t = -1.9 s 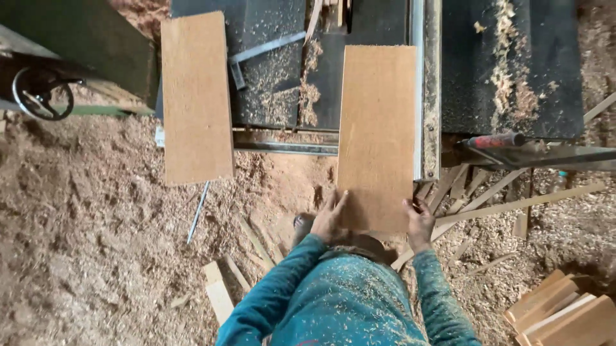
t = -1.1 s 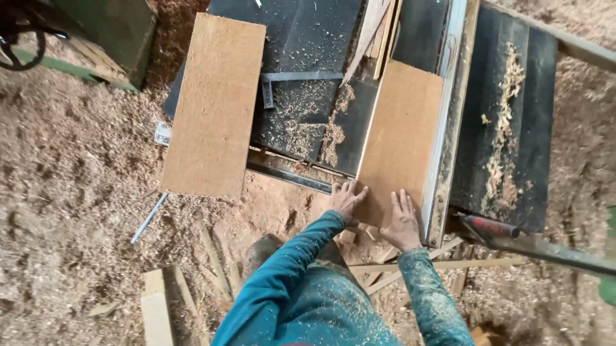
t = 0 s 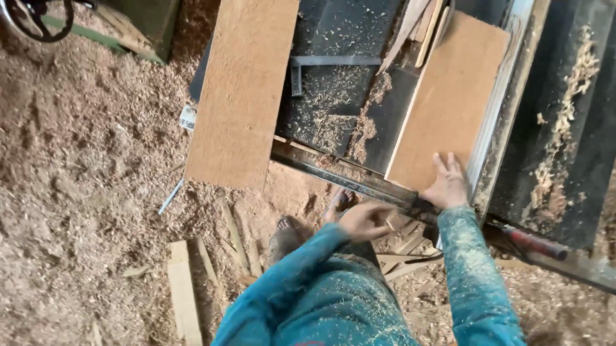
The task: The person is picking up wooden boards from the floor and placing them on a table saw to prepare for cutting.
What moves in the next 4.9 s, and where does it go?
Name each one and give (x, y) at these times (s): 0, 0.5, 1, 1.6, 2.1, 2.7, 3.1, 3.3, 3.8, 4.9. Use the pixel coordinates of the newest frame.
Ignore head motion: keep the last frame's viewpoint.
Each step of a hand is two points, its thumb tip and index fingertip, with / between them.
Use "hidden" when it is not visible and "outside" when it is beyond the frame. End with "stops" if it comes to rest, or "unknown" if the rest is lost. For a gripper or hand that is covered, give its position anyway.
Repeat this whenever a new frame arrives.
smooth brown wooden board: (449, 104) (458, 83) (460, 65) (464, 43) (466, 30) (474, 11) outside outside outside hidden
left hand: (389, 227)/(392, 203) (277, 249)/(268, 246) (286, 247)/(278, 243) (284, 249)/(275, 246) (282, 248)/(272, 245) (285, 246)/(277, 247) (287, 246)/(279, 247) (288, 246)/(280, 248) (297, 238)/(289, 241) (252, 225)/(244, 230)
right hand: (414, 198)/(434, 156) (429, 173)/(445, 133) (436, 158)/(449, 118) (440, 139)/(454, 95) (443, 124)/(456, 81) (451, 102)/(465, 59) (453, 91)/(469, 48) (455, 81)/(471, 38) (462, 59)/(478, 16) unknown

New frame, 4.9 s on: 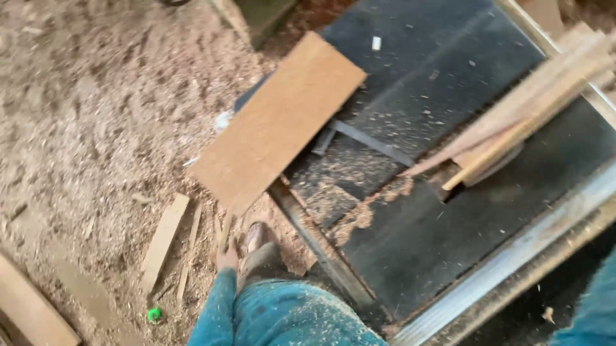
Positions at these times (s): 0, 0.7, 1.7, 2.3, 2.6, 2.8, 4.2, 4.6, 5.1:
rough-sawn tan wooden board: (277, 123) (279, 137) (347, 316) (313, 293) (308, 292) (303, 297) (410, 267) (419, 258) (432, 248)
left hand: (230, 239)/(223, 238) (209, 236)/(194, 217) outside/(278, 325) (304, 288)/(322, 280) (292, 308)/(288, 304) (261, 343)/(258, 320) (322, 306)/(350, 289) (333, 297)/(359, 282) (349, 285)/(371, 269)

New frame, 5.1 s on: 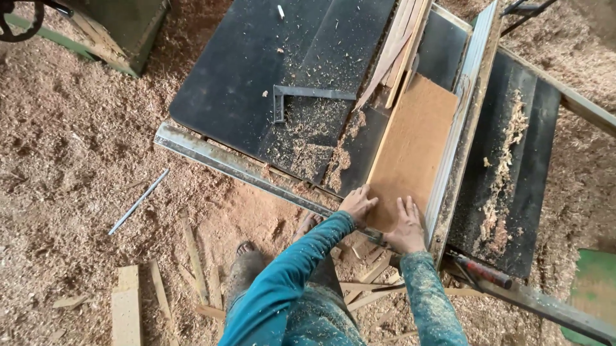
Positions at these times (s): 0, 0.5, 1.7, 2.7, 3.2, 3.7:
rough-sawn tan wooden board: (411, 156) (413, 145) (428, 103) (435, 82) (439, 61) (444, 45)
left hand: (364, 225)/(375, 201) (362, 210)/(374, 196) (246, 279)/(242, 271) (248, 281)/(243, 276) (251, 281)/(247, 276) (261, 273)/(257, 270)
right hand: (385, 236)/(398, 199) (389, 225)/(401, 189) (403, 184)/(418, 149) (414, 156)/(428, 122) (419, 138)/(433, 105) (424, 115)/(437, 84)

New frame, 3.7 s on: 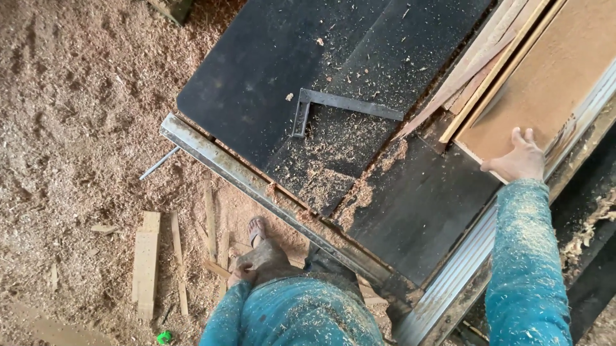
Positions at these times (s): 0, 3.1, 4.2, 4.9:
left hand: (255, 270)/(253, 264) outside outside outside
right hand: (482, 166)/(516, 127) outside outside outside

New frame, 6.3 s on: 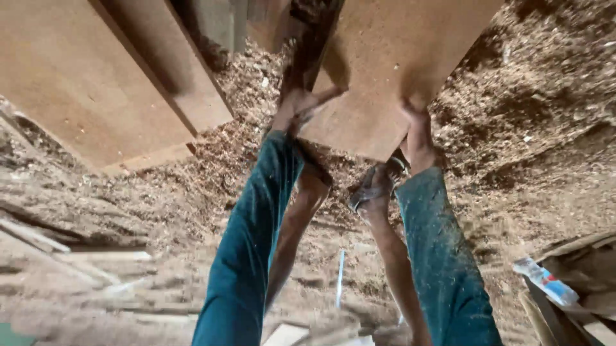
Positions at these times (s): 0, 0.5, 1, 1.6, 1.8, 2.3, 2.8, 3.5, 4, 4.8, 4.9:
light tan wooden board: (430, 302) (426, 260) outside outside outside outside outside outside outside outside outside
stack of wooden boards: (395, 62) outside outside outside outside outside outside outside stops
left hand: (345, 97)/(310, 61) outside/(353, 297) outside outside outside outside outside outside outside outside outside
right hand: (400, 104)/(391, 96) (529, 319)/(515, 290) outside outside outside outside outside outside outside outside outside

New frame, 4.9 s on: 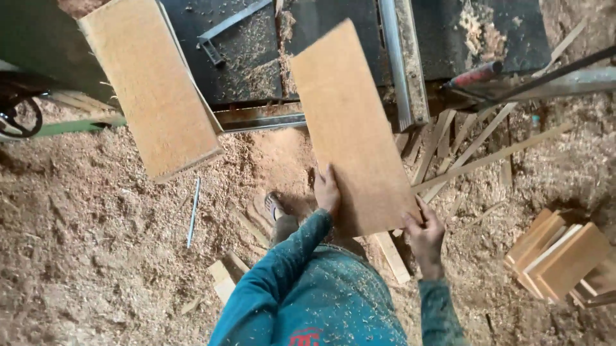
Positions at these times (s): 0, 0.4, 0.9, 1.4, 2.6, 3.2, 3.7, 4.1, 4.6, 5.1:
light tan wooden board: (354, 135) (357, 125) (357, 119) (365, 110) (348, 30) (343, 1) outside outside outside outside
left hand: (331, 168)/(326, 172) (308, 151)/(298, 130) (328, 161)/(317, 132) (350, 203)/(355, 172) (341, 123)/(346, 94) (300, 181)/(299, 174) (286, 219)/(281, 220) stops
right hand: (401, 218)/(415, 200) (452, 192)/(434, 173) (437, 172)/(430, 153) (404, 180)/(415, 178) (371, 116)/(365, 79) (361, 93)/(365, 52) (360, 69)/(362, 29) (358, 51)/(359, 12) (347, 23)/outside (344, 1)/outside

